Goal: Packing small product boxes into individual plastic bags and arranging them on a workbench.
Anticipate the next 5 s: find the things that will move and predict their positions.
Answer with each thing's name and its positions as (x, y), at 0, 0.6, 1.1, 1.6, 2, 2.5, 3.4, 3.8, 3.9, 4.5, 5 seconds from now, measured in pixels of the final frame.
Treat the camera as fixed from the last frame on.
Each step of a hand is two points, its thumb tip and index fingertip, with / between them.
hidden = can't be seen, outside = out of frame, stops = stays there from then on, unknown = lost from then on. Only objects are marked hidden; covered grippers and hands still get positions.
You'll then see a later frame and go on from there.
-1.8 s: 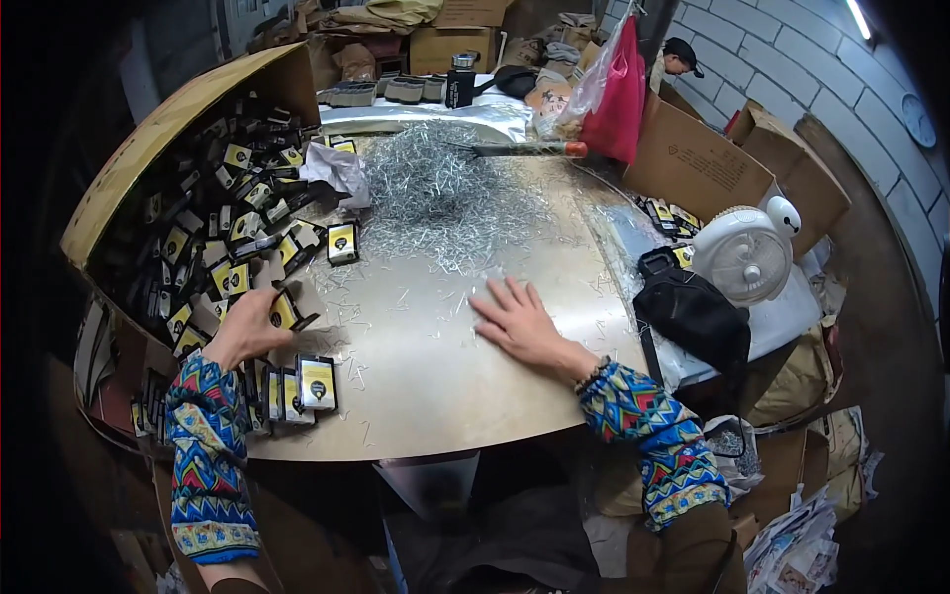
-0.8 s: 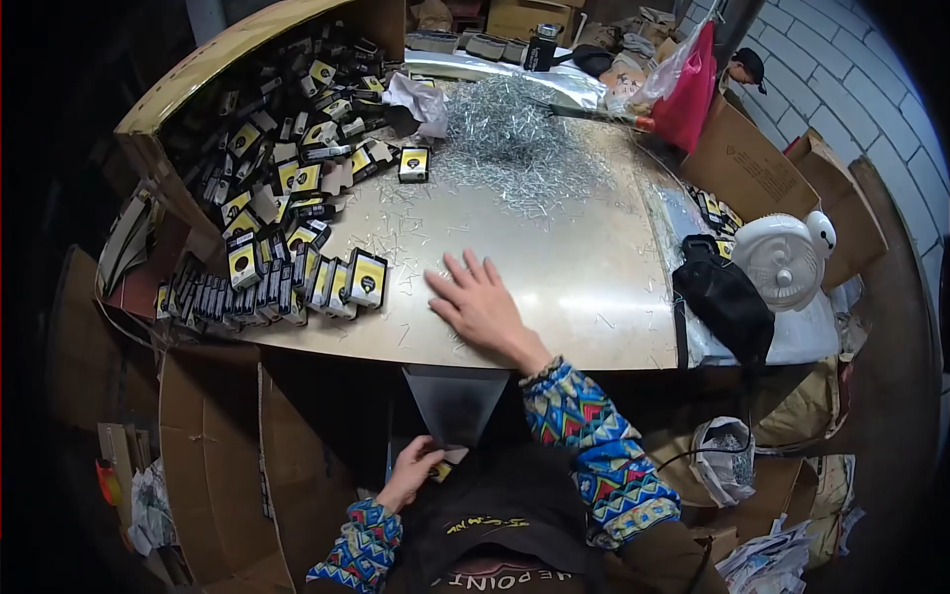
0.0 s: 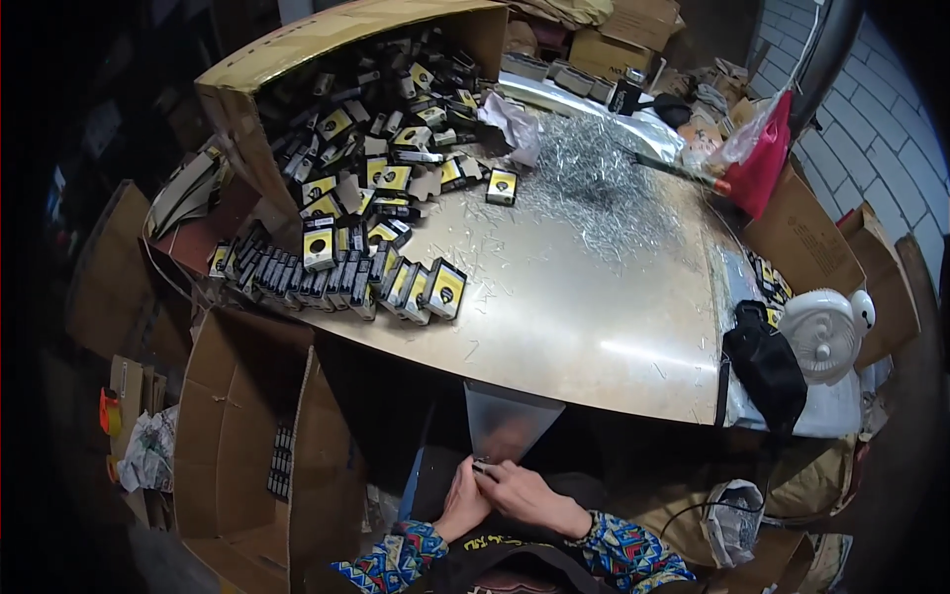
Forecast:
small black and yellow box: (479, 466) (487, 458) (492, 446) (511, 400) (458, 311) stops
small black and yellow box: (502, 187) (502, 187) (502, 187) (502, 187) (502, 187) (506, 171) (523, 231) (534, 331) stops
left hand: (496, 487)/(473, 454) (505, 464)/(480, 431) (506, 450)/(482, 425) (520, 406)/(495, 349) (478, 266)/(467, 226) (510, 192)/(497, 173) (491, 264)/(514, 207) (539, 354)/(517, 301) (539, 348)/(512, 299) (543, 345)/(516, 297) (544, 342)/(514, 295)
right hand: (496, 485)/(482, 467) (496, 460)/(498, 435) (501, 445)/(501, 430) (534, 384)/(530, 370) (494, 240)/(500, 223) (616, 253)/(618, 243) (557, 282)/(564, 258) (565, 252)/(584, 231) (544, 265)/(554, 243) (634, 216)/(627, 209) (585, 294)/(592, 275)

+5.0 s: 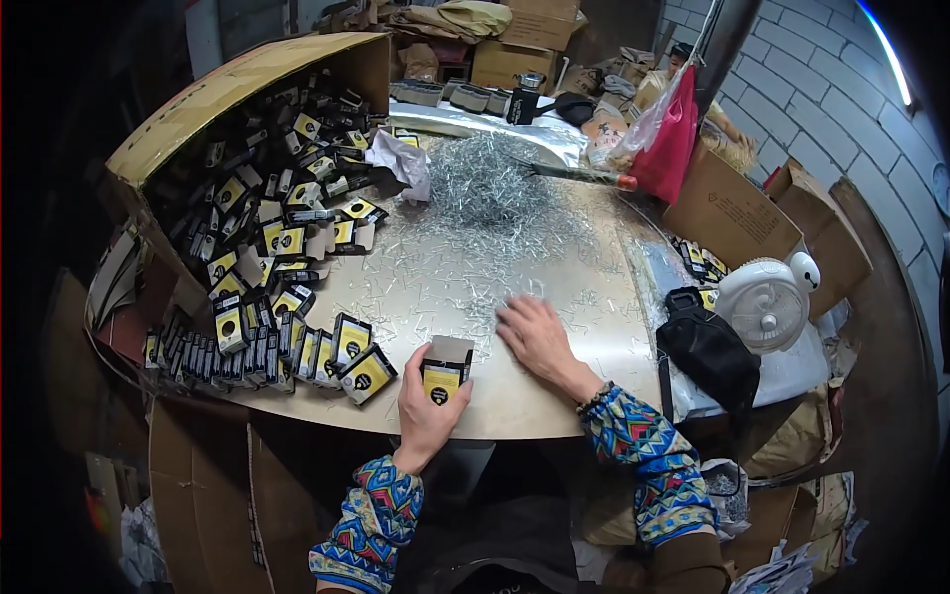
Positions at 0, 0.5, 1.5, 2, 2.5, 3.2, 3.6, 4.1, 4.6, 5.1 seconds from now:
small black and yellow box: (444, 376) (442, 375) (408, 517) (445, 524) (450, 527) (443, 519) (433, 531) (445, 483) (440, 472) (439, 452)
left hand: (466, 385)/(426, 344) (466, 383)/(423, 345) (402, 504)/(402, 491) (440, 507)/(442, 494) (444, 515)/(442, 504) (462, 525)/(430, 500) (450, 541)/(420, 505) (464, 498)/(415, 454) (457, 487)/(424, 449) (461, 467)/(414, 423)
right hand: (504, 324)/(508, 302) (496, 340)/(496, 317) (499, 382)/(487, 366) (468, 392)/(461, 366) (415, 440)/(420, 405) (463, 530)/(446, 515) (454, 523)/(445, 511) (471, 467)/(466, 459) (456, 475)/(460, 468) (468, 435)/(465, 435)

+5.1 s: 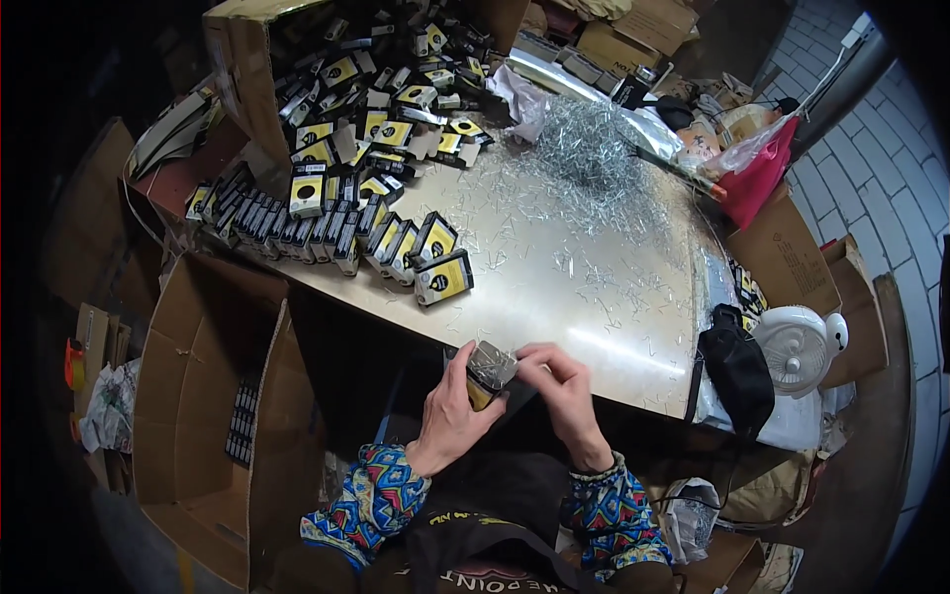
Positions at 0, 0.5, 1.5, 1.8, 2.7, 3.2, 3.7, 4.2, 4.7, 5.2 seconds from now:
small black and yellow box: (442, 278) (442, 278) (430, 251) (422, 262) stops
small black and yellow box: (487, 376) (531, 333) (545, 298) (524, 301) (493, 338) (499, 346) (493, 355) (488, 354) (486, 364) (531, 322)
small black and yellow box: (433, 241) (433, 241) (429, 213) (442, 226) stops
left hand: (498, 399)/(469, 341) (524, 357)/(523, 293) (460, 285)/(451, 243) (517, 336)/(496, 280) (510, 361)/(485, 310) (507, 366)/(489, 311) (508, 368)/(487, 323) (498, 367)/(480, 323) (492, 368)/(475, 338) (513, 343)/(501, 295)
right hand: (521, 366)/(517, 366) (540, 330)/(544, 308) (583, 286)/(581, 283) (556, 289)/(553, 284) (519, 345)/(517, 336) (530, 331)/(528, 321) (500, 363)/(505, 341) (509, 357)/(502, 345) (498, 362)/(497, 348) (554, 325)/(555, 304)

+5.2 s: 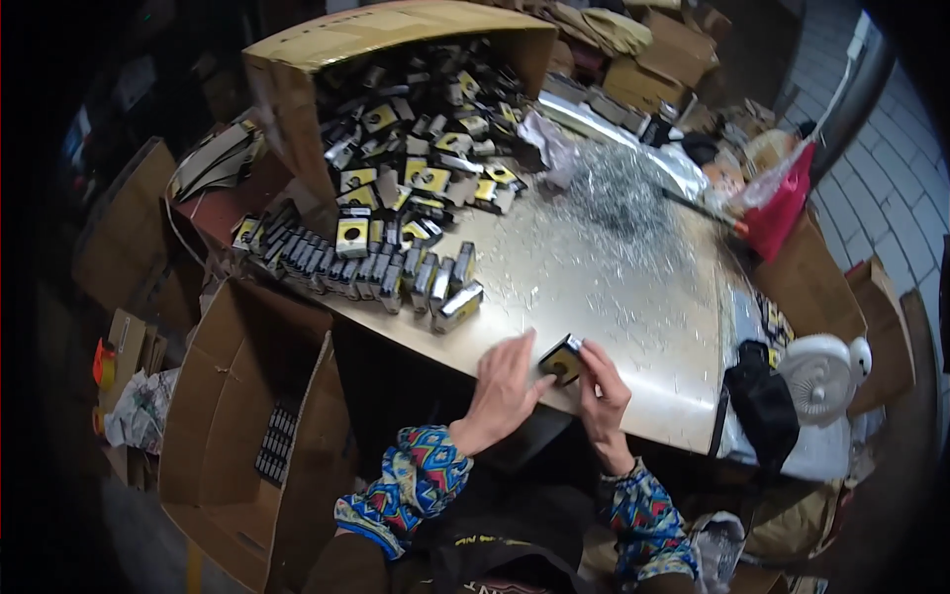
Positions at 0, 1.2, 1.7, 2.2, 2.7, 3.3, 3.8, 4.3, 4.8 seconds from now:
small black and yellow box: (561, 362) (480, 305) stops
small black and yellow box: (352, 236) (355, 224) (465, 390) (438, 456) (479, 489) (483, 477) (478, 474) (512, 433) (524, 439)
left hand: (545, 381)/(534, 336) (363, 238)/(342, 219) (456, 367)/(467, 362) (432, 439)/(442, 434) (478, 469)/(482, 463) (492, 491)/(473, 460) (484, 490)/(472, 440) (515, 458)/(497, 405) (524, 461)/(517, 410)
right hand: (583, 364)/(585, 345) (550, 303)/(554, 279) (625, 336)/(630, 318) (549, 324)/(554, 298) (495, 418)/(501, 388) (493, 489)/(487, 477) (504, 466)/(501, 456) (544, 429)/(543, 413) (531, 437)/(536, 409)

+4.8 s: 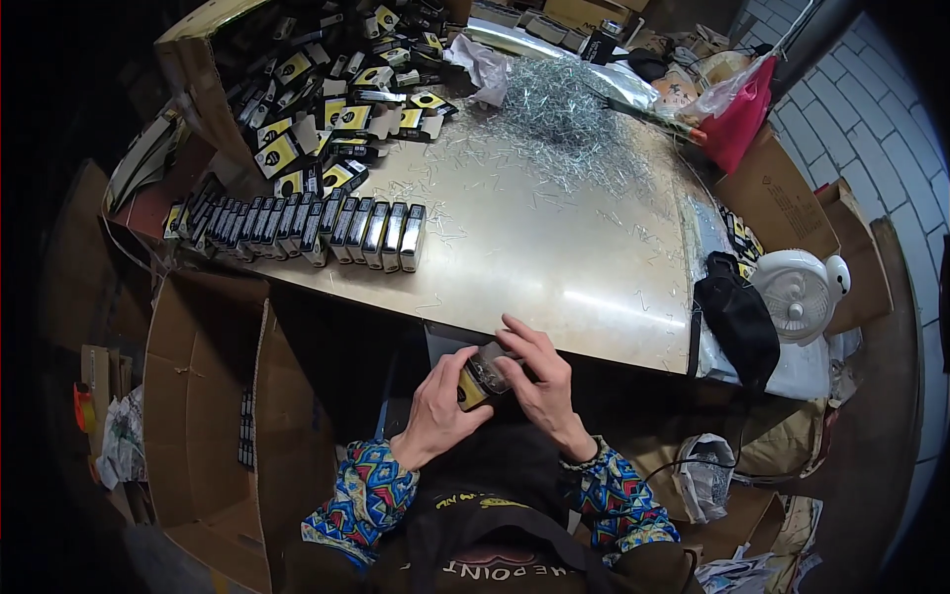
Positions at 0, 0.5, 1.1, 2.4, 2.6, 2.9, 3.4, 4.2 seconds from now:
small black and yellow box: (481, 379) (477, 370) (470, 362) (570, 276) (586, 271) (591, 272) (462, 239) hidden
left hand: (488, 402)/(470, 347) (491, 399)/(465, 341) (493, 378)/(465, 338) (502, 370)/(483, 310) (498, 367)/(481, 313) (504, 359)/(495, 316) (458, 272)/(450, 243) (394, 143)/(398, 122)
right hand: (490, 375)/(490, 343) (496, 371)/(507, 338) (486, 375)/(483, 354) (578, 298)/(584, 273) (590, 290)/(592, 265) (596, 292)/(603, 262) (535, 280)/(548, 239) (615, 204)/(628, 191)

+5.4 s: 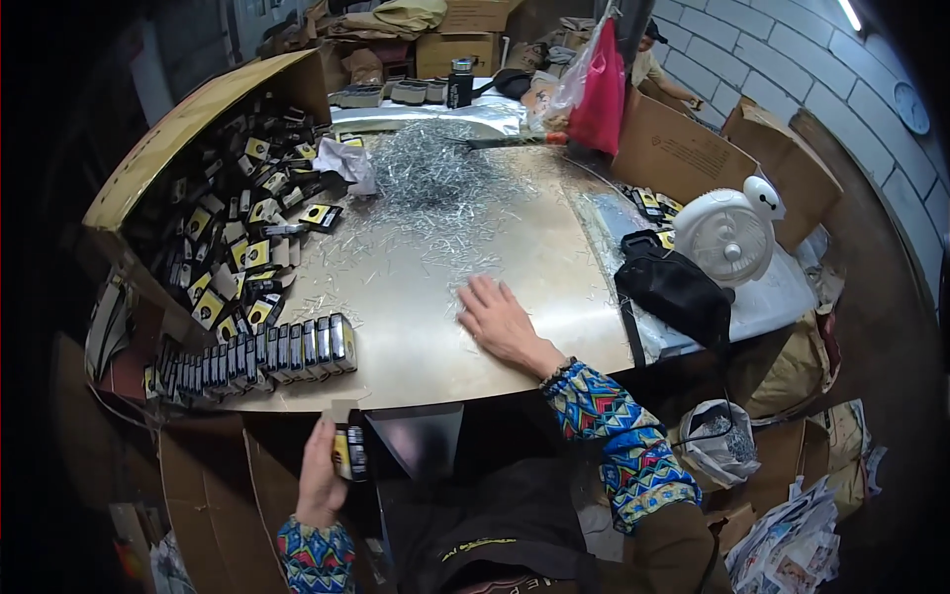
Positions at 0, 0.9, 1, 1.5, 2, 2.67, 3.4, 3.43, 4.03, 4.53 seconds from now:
small black and yellow box: (349, 447) (432, 502) (431, 504) (423, 490) (398, 489) (407, 447) (434, 393) (435, 393) (447, 401) (451, 370)
left hand: (321, 423)/(337, 420) (433, 486)/(429, 478) (433, 488)/(428, 478) (459, 500)/(425, 480) (444, 499)/(402, 467) (444, 457)/(398, 413) (456, 415)/(416, 370) (457, 415)/(417, 371) (456, 419)/(427, 372) (435, 416)/(394, 377)
right hand: (463, 319)/(460, 292) (401, 417)/(399, 383) (410, 425)/(403, 398) (448, 500)/(431, 488) (447, 469)/(435, 453) (446, 412)/(441, 398) (464, 390)/(462, 392) (466, 389)/(463, 391) (455, 379)/(467, 380) (484, 347)/(484, 344)

